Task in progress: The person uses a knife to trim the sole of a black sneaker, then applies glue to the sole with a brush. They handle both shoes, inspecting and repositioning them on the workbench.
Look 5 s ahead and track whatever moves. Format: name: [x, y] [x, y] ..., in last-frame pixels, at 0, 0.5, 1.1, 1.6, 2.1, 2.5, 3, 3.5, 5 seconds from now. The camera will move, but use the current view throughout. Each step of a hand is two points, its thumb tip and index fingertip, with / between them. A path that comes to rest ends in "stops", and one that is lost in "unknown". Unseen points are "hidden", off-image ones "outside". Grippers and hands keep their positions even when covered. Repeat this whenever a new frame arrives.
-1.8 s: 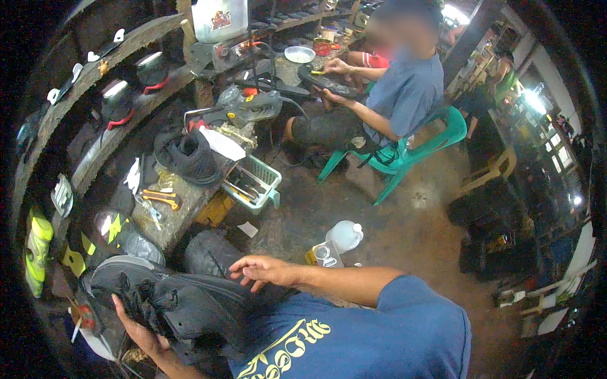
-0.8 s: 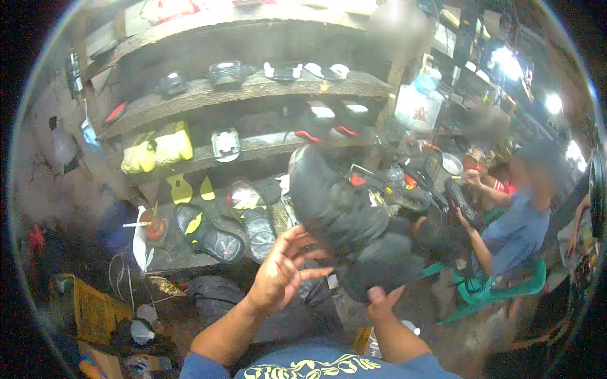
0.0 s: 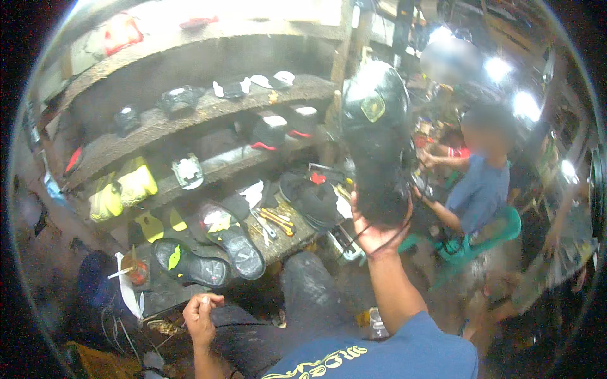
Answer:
black high-top sneaker: [379, 142] [392, 144] [319, 201] [246, 259] [284, 245] [358, 178] [321, 59] [307, 69] [307, 69]
black sole with pink and neon green patches: [232, 242] [232, 242] [232, 242] [232, 242] [232, 242] [232, 242] [232, 242] [232, 242] [226, 258]
black sole with neon green patch: [191, 263] [191, 263] [191, 263] [191, 263] [191, 263] [191, 263] [191, 263] [191, 263] [197, 287]
left hand: [207, 298]/[213, 304] [194, 318]/[187, 322] [241, 275]/[228, 274] [233, 258]/[232, 231] [219, 287]/[250, 240] [237, 291]/[239, 290] [232, 303]/[233, 307] [230, 299]/[231, 302] [203, 319]/[206, 321]
right hand: [410, 192]/[388, 174] [414, 191]/[397, 175] [357, 248]/[361, 219] [324, 267]/[294, 275] [314, 283]/[324, 236] [337, 238]/[346, 219] [316, 71]/[339, 61] [318, 98]/[335, 88] [233, 241]/[231, 220]

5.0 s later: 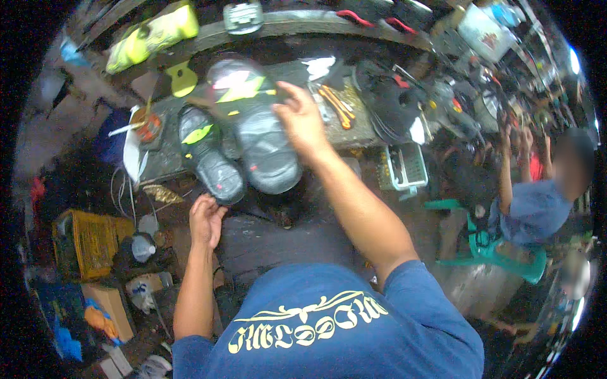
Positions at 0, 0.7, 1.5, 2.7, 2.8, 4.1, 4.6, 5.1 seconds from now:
black high-top sneaker: [387, 102] [387, 102] [402, 100] [402, 127] [403, 128] [87, 259] [86, 232] [103, 247]
black sole with pink and neon green patches: [256, 128] [247, 173] [259, 101] [256, 102] [256, 102] [256, 102] [243, 100] [248, 111]
left hand: [204, 194]/[207, 197] [247, 190]/[246, 181] [249, 97]/[228, 75] [307, 171]/[297, 178] [273, 159]/[265, 172] [79, 291]/[79, 233] [77, 263]/[91, 210] [96, 249]/[109, 215]
right hand: [273, 109]/[279, 85] [275, 174]/[267, 167] [403, 115]/[431, 105] [434, 159]/[444, 141] [439, 158]/[446, 140] [289, 61]/[292, 55] [247, 106]/[264, 94] [311, 53]/[324, 47]

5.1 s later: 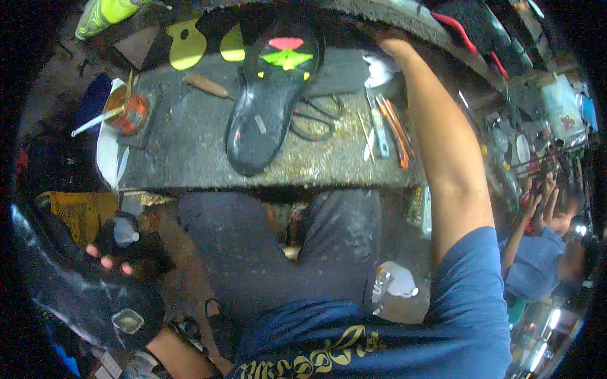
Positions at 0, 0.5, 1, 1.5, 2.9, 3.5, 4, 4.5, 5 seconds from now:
black high-top sneaker: [85, 289] [86, 261] [85, 261] [203, 175] [90, 301] [92, 289] [96, 306] [106, 310] [101, 296]
gray square pad: hidden hidden [431, 71] [364, 128] hidden hidden hidden hidden hidden
yellow-green glue brush: [129, 90] [129, 90] [129, 90] hidden [149, 82] [129, 78] [119, 93] [169, 202] [127, 82]
left hand: [80, 304]/[84, 246] [85, 291]/[96, 234] [84, 305]/[93, 236] [158, 252]/[227, 164] [108, 343]/[93, 292] [102, 328]/[100, 294] [102, 339]/[92, 308] [107, 339]/[101, 313] [112, 338]/[109, 309]
right hand: [365, 42]/[381, 39] [379, 21]/[393, 14] [452, 73]/[460, 65] [373, 164]/[387, 130] [148, 76]/[146, 61] [126, 71]/[132, 54] [121, 90]/[120, 75] [178, 199]/[162, 206] [122, 75]/[130, 58]

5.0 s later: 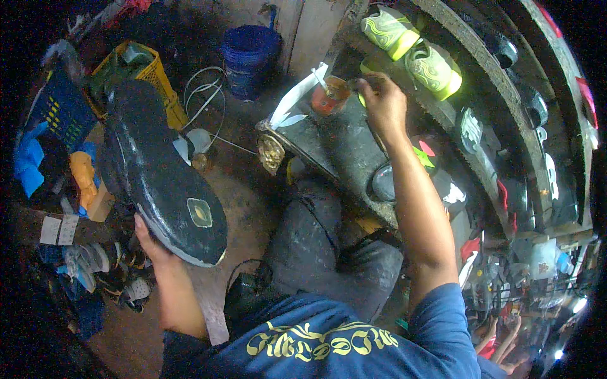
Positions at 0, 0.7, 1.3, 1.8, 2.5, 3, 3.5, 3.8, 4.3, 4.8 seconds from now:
black high-top sneaker: [161, 175] [177, 158] [212, 160] [206, 155] [197, 155] [201, 141] [199, 145] [207, 152] stops
yellow-green glue brush: [353, 85] [350, 86] [349, 84] [371, 83] [291, 217] [318, 183] [324, 172] [329, 169] [326, 175] [327, 184]
left hand: [132, 215]/[150, 191] [155, 180]/[165, 169] [210, 166]/[190, 145] [205, 152]/[186, 134] [199, 135]/[190, 123] [194, 133]/[176, 115] [194, 149]/[172, 118] [206, 158]/[178, 122] [207, 157]/[179, 118] [201, 151]/[177, 118]
right hand: [363, 83]/[368, 78] [359, 78]/[365, 74] [352, 84]/[356, 82] [375, 83]/[372, 83] [282, 227]/[286, 213] [332, 190]/[334, 170] [334, 176]/[331, 152] [338, 175]/[336, 151] [331, 179]/[331, 160] [334, 188]/[335, 166]

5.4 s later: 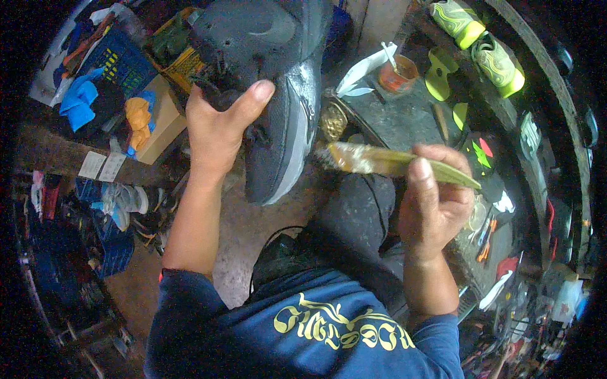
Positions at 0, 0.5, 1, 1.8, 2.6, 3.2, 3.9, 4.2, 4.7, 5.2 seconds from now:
black high-top sneaker: [267, 85] [269, 93] [265, 94] [256, 92] [255, 101] [254, 99] [252, 99] stops
yellow-green glue brush: [396, 165] [398, 144] [392, 146] [386, 163] [400, 159] [383, 158] [381, 174] [377, 180] [371, 191] [368, 201]
left hand: [269, 83]/[250, 61] [270, 106]/[244, 70] [265, 102]/[240, 70] [261, 96]/[236, 67] [256, 99]/[232, 77] [255, 102]/[219, 77] [254, 97]/[224, 79] [252, 97]/[226, 80] [249, 94]/[222, 80] [250, 90]/[222, 74]
right hand: [413, 162]/[419, 146] [414, 143]/[414, 127] [400, 144]/[403, 130] [391, 165]/[398, 150] [422, 163]/[420, 145] [392, 165]/[396, 147] [388, 180]/[394, 160] [383, 184]/[391, 166] [374, 197]/[383, 179] [368, 205]/[377, 190]

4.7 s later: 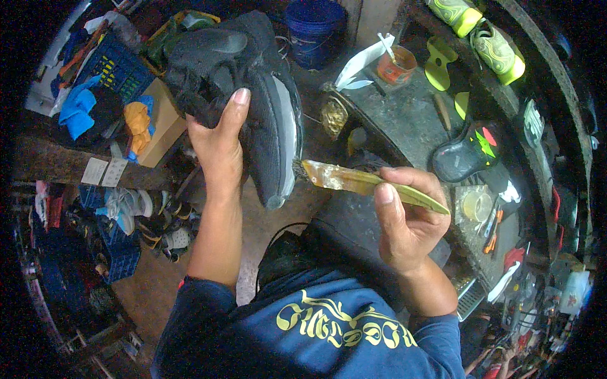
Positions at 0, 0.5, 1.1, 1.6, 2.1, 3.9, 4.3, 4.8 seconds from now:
black high-top sneaker: [245, 95] [244, 93] [244, 89] [246, 91] [245, 93] [432, 110] [467, 127] [467, 127]
yellow-green glue brush: [372, 185] [369, 195] [363, 207] [358, 210] [362, 200] [305, 172] [292, 179] hidden
left hand: [244, 92]/[217, 79] [244, 88]/[216, 74] [243, 84]/[214, 71] [246, 84]/[214, 70] [244, 87]/[212, 73] [428, 122]/[435, 80] [488, 138]/[479, 133] [495, 189]/[488, 185]
right hand: [375, 190]/[383, 172] [369, 199]/[378, 183] [358, 212]/[369, 199] [348, 217]/[361, 204] [356, 205]/[367, 191] [301, 175]/[301, 170] [296, 178]/[293, 171] [298, 170]/[294, 162]

